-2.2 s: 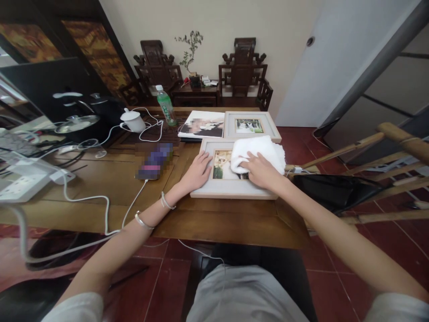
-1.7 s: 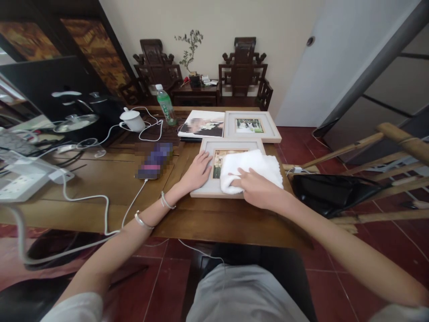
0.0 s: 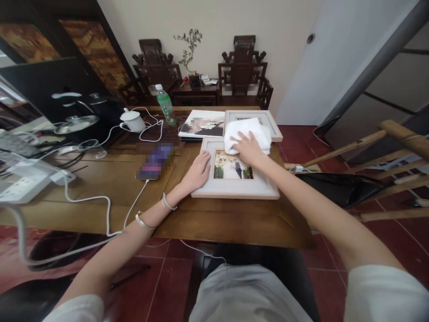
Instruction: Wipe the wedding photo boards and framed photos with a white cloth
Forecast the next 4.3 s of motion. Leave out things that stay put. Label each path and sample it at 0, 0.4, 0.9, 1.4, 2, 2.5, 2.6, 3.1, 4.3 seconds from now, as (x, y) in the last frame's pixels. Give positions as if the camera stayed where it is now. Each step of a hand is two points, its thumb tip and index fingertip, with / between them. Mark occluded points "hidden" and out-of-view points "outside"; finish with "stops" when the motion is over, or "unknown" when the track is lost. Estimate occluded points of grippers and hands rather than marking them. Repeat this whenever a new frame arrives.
white cloth: (247, 135) (277, 153) (275, 157) (280, 168) (234, 175) (262, 148) (257, 141) (260, 180) (249, 175)
right hand: (242, 150)/(232, 150) (276, 170)/(260, 167) (271, 173)/(254, 169) (273, 186)/(257, 181) (230, 194)/(215, 191) (257, 163)/(244, 156) (253, 157)/(241, 150) (261, 201)/(238, 196) (247, 193)/(227, 187)

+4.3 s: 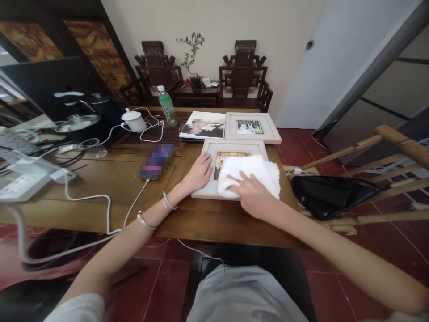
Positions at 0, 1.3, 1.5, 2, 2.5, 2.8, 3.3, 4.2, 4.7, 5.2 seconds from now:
white cloth: (249, 176) (231, 150) (230, 158) (260, 173) (228, 183) (268, 182) (238, 182) (261, 149) (228, 138) (275, 146)
left hand: (212, 167)/(214, 158) (211, 159)/(211, 150) (208, 156)/(210, 148) (213, 162)/(215, 158) (211, 160)/(215, 157) (214, 163)/(216, 158) (212, 165)/(216, 159) (212, 165)/(216, 160) (207, 169)/(218, 160) (205, 170)/(217, 161)
right hand: (247, 194)/(227, 188) (220, 167)/(212, 164) (218, 176)/(211, 174) (250, 193)/(236, 193) (216, 201)/(212, 205) (259, 200)/(247, 202) (232, 201)/(221, 205) (253, 160)/(241, 158) (219, 151)/(213, 152) (268, 159)/(258, 158)

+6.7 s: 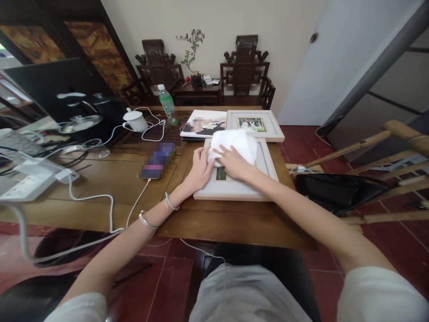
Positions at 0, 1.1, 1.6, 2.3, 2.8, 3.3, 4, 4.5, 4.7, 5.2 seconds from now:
white cloth: (233, 148) (255, 155) (249, 166) (238, 182) (248, 137) (264, 181) (254, 147) (250, 175) (253, 148) (247, 180)
left hand: (213, 160)/(211, 147) (213, 166)/(215, 156) (212, 166)/(217, 156) (213, 160)/(216, 156) (214, 165)/(214, 154) (215, 166)/(215, 155) stops
right hand: (226, 164)/(214, 162) (252, 170)/(236, 167) (250, 183)/(227, 175) (238, 199)/(215, 196) (243, 153)/(232, 150) (263, 201)/(239, 195) (251, 165)/(235, 160) (253, 194)/(228, 187) (250, 164)/(232, 155) (245, 200)/(221, 195)

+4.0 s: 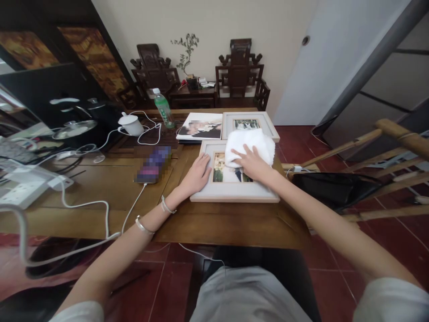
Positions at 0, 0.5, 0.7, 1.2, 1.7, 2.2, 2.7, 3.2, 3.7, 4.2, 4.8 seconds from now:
white cloth: (250, 148) (247, 176) (249, 149) (244, 181) (229, 150) (273, 144) (276, 169) (265, 158) (245, 173) (249, 149) (243, 160)
right hand: (248, 166)/(232, 162) (250, 195)/(225, 189) (247, 165)/(229, 157) (242, 201)/(218, 197) (221, 167)/(213, 165) (267, 160)/(255, 158) (266, 185)/(252, 181) (255, 175)/(243, 169) (240, 190)/(223, 187) (244, 166)/(232, 161) (240, 177)/(222, 168)

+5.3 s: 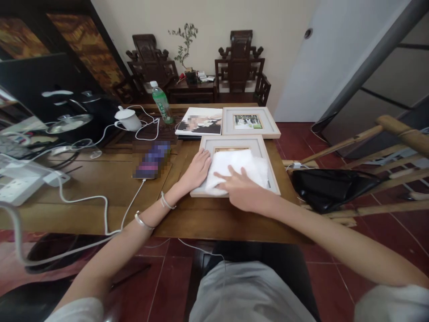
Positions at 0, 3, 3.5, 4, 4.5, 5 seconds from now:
white cloth: (237, 172) (274, 182) stops
framed wedding photo with golden background: (233, 165) (262, 121) (276, 115) (286, 104) (301, 91) (260, 123)
framed wedding photo with green garden: (248, 122) hidden (229, 122) (231, 119) (238, 112) (204, 172)
left hand: (210, 159)/(213, 155) (228, 124)/(235, 127) (235, 133)/(235, 132) (236, 121)/(236, 122) (204, 128)/(203, 122) (162, 202)/(158, 188)
right hand: (234, 190)/(213, 186) (301, 137)/(302, 129) (314, 135)/(317, 128) (336, 124)/(339, 112) (357, 115)/(360, 101) (290, 131)/(291, 126)

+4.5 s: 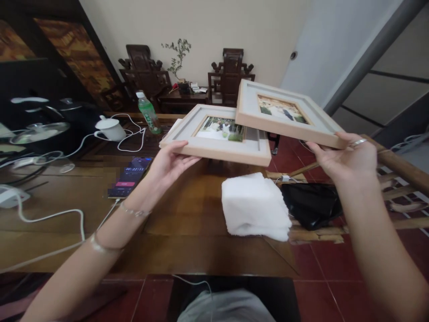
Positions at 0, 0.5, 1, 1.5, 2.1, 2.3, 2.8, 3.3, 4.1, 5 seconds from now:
white cloth: (255, 207) (255, 207) (255, 207) (255, 207) (255, 207) (254, 199) (264, 192) (307, 181) (250, 178) (248, 167)
framed wedding photo with golden background: (284, 112) (248, 138) (236, 138) stops
framed wedding photo with green garden: (221, 131) (185, 191) (186, 195) (190, 189) (187, 187) (184, 187) (187, 188) (210, 186) (219, 185) (220, 184)
left hand: (186, 145)/(186, 138) (134, 227)/(130, 211) (143, 230)/(143, 213) (151, 222)/(145, 217) (144, 221)/(139, 215) (141, 221)/(135, 214) (147, 217)/(143, 211) (178, 213)/(176, 207) (193, 187)/(189, 173) (198, 178)/(201, 168)
right hand: (335, 138)/(338, 125) (276, 147)/(277, 142) (260, 149)/(262, 144) (257, 145)/(259, 142) (257, 164)/(259, 152) (257, 232)/(249, 224) (247, 201)/(245, 203) (307, 163)/(335, 186) (250, 194)/(231, 188) (251, 177)/(230, 169)

